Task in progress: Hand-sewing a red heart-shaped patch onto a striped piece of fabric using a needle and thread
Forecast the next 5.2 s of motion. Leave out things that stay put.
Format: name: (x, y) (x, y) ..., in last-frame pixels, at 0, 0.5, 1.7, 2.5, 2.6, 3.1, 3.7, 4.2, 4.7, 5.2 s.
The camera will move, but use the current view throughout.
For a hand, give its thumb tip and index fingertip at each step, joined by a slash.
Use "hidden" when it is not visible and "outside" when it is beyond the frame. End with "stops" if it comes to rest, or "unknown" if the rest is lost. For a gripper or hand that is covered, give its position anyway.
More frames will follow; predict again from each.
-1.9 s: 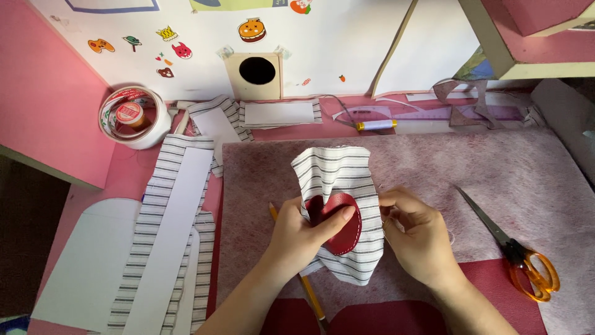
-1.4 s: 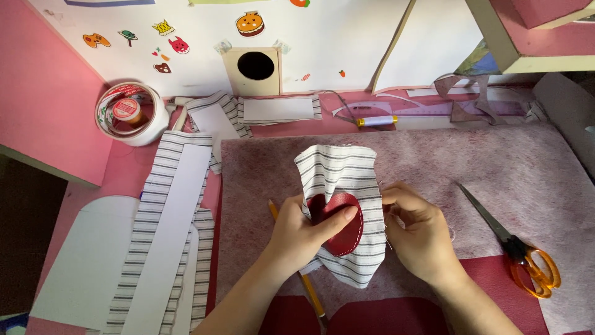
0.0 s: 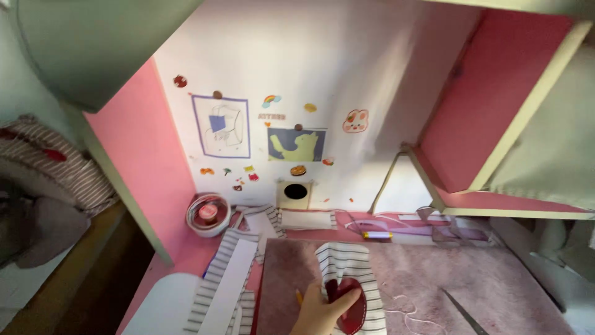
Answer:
striped fabric with red heart patch: (350, 290) (359, 294) (361, 305) (360, 306) (361, 304) stops
sewing needle with white thread: (394, 300) (394, 300) (394, 300) (397, 294) (407, 284) (396, 291) (394, 301) stops
left hand: (357, 292)/(337, 291) (366, 297)/(355, 308) (368, 300)/(363, 300) (367, 303)/(361, 312) (367, 303)/(360, 313) (371, 302)/(364, 309) (371, 301)/(364, 309) (371, 303)/(362, 311) stops

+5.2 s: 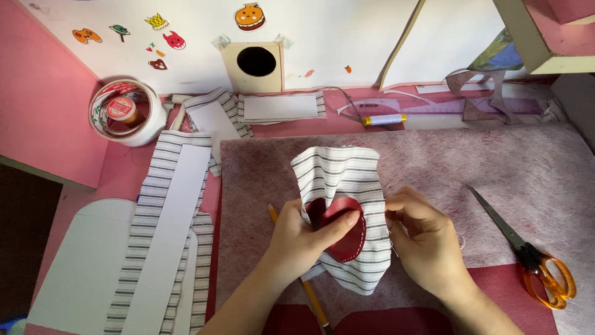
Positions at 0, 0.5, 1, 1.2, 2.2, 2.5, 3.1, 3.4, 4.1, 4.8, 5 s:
striped fabric with red heart patch: (345, 218) (347, 218) (346, 214) (349, 215) (334, 210) (330, 206) (337, 221) (339, 220) (345, 225) (338, 211) (338, 210)
sewing needle with white thread: (388, 211) (389, 211) (388, 211) (388, 210) (387, 203) (497, 168) (363, 229) hidden hidden (369, 226) (369, 223)
left hand: (357, 216)/(340, 230) (359, 219)/(342, 233) (360, 216)/(341, 231) (361, 218)/(342, 232) (345, 206)/(338, 216) (341, 201)/(324, 229) (350, 218)/(337, 234) (350, 216)/(335, 232) (364, 220)/(331, 243) (353, 211)/(326, 233) (355, 211)/(321, 234)
right hand: (379, 218)/(371, 212) (376, 219)/(370, 213) (370, 230)/(364, 215) (364, 232)/(363, 210) (400, 206)/(383, 198) (492, 173)/(487, 158) (365, 230)/(368, 221) unknown

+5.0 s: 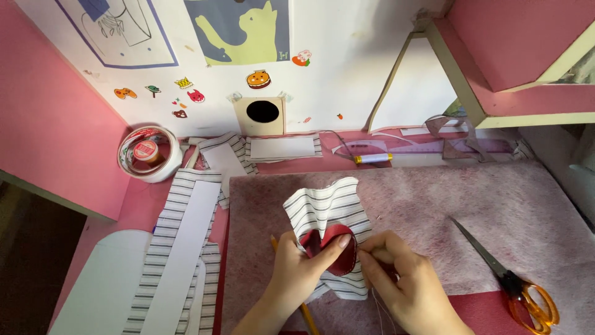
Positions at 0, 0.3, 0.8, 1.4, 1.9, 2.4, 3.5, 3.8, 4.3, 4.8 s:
striped fabric with red heart patch: (332, 238) (332, 237) (340, 242) (341, 242) (338, 243) (328, 235) (351, 260) (344, 251) stops
sewing needle with white thread: (358, 248) (358, 247) (359, 248) (366, 251) (390, 219) (392, 237) (396, 246) (502, 201) (432, 211) (387, 231)
left hand: (346, 239)/(318, 260) (347, 241)/(315, 262) (347, 245)/(345, 239) (348, 245)/(338, 247) (348, 247)/(341, 248) (340, 237)/(317, 251) (363, 265)/(359, 245) (357, 256)/(336, 263) (357, 256)/(342, 257) (359, 257)/(346, 253)
right hand: (361, 259)/(362, 256) (362, 258)/(361, 257) (362, 257)/(361, 252) (370, 254)/(374, 260) (404, 226)/(392, 224) (397, 239)/(390, 265) (383, 240)/(377, 239) (513, 202)/(506, 198) (444, 217)/(446, 207) (379, 248)/(389, 250)

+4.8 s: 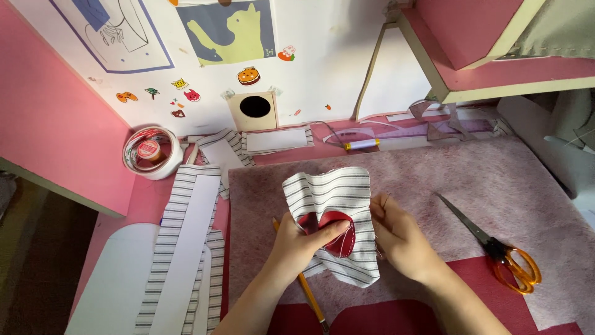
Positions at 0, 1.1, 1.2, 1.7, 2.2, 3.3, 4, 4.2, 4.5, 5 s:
striped fabric with red heart patch: (336, 225) (336, 223) (336, 222) (335, 216) (347, 233) (347, 222) stops
sewing needle with white thread: (374, 205) (475, 171) (476, 172) (406, 191) (414, 187) (407, 191) (412, 190) (386, 206) (386, 205) (393, 201)
left hand: (347, 226)/(336, 224) (346, 225)/(330, 233) (346, 224)/(330, 232) (340, 221)/(325, 234) (342, 218)/(333, 207) (323, 238)/(327, 197) (333, 239)/(331, 206) (332, 241)/(330, 206) (328, 235)/(322, 204) (350, 259)/(352, 222)
right hand: (367, 220)/(376, 221) (483, 167)/(500, 188) (486, 166)/(497, 183) (360, 223)/(391, 219) (369, 203)/(401, 202) (360, 204)/(379, 201) (360, 209)/(385, 206) (348, 241)/(368, 227) (346, 243)/(363, 224) (349, 239)/(354, 202)

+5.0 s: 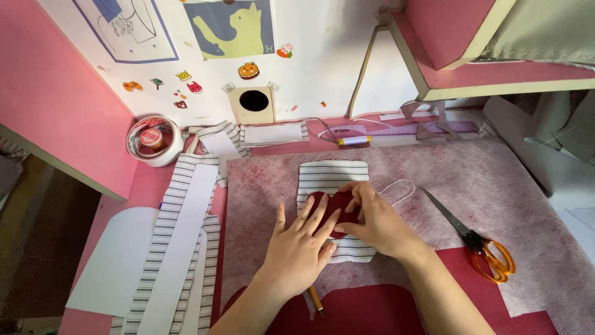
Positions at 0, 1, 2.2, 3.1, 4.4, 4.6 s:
left hand: (336, 244)/(339, 210) (336, 239)/(331, 229) (338, 237)/(344, 218) (344, 242)/(341, 219) (320, 210)/(314, 197) (320, 210)/(317, 194)
right hand: (336, 227)/(342, 192) (337, 230)/(342, 196) (369, 195)/(379, 194) (345, 205)/(367, 199) (372, 183)/(393, 202) (362, 193)/(391, 201)

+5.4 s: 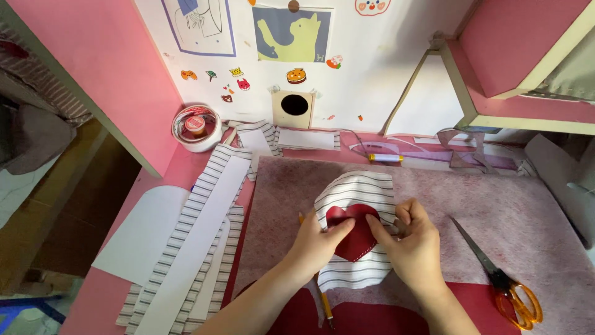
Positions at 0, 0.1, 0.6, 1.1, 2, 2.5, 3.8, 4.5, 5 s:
striped fabric with red heart patch: (355, 230) (355, 231) (354, 227) (351, 231) (325, 251) (338, 250) (352, 225) stops
sewing needle with white thread: (398, 218) (397, 219) (397, 216) (427, 205) (373, 238) (366, 234) (390, 221) stops
left hand: (352, 223)/(349, 211) (351, 223)/(350, 214) (359, 223)/(355, 216) (364, 220)/(355, 215) (334, 232)/(330, 236) (344, 235)/(344, 232) (365, 216)/(350, 209) (359, 216)/(352, 206) (360, 217)/(353, 206)
right hand: (371, 219)/(406, 230) (375, 219)/(407, 229) (375, 223)/(409, 230) (404, 202)/(416, 218) (381, 245)/(382, 237) (376, 243)/(373, 235) (374, 227)/(370, 222) stops

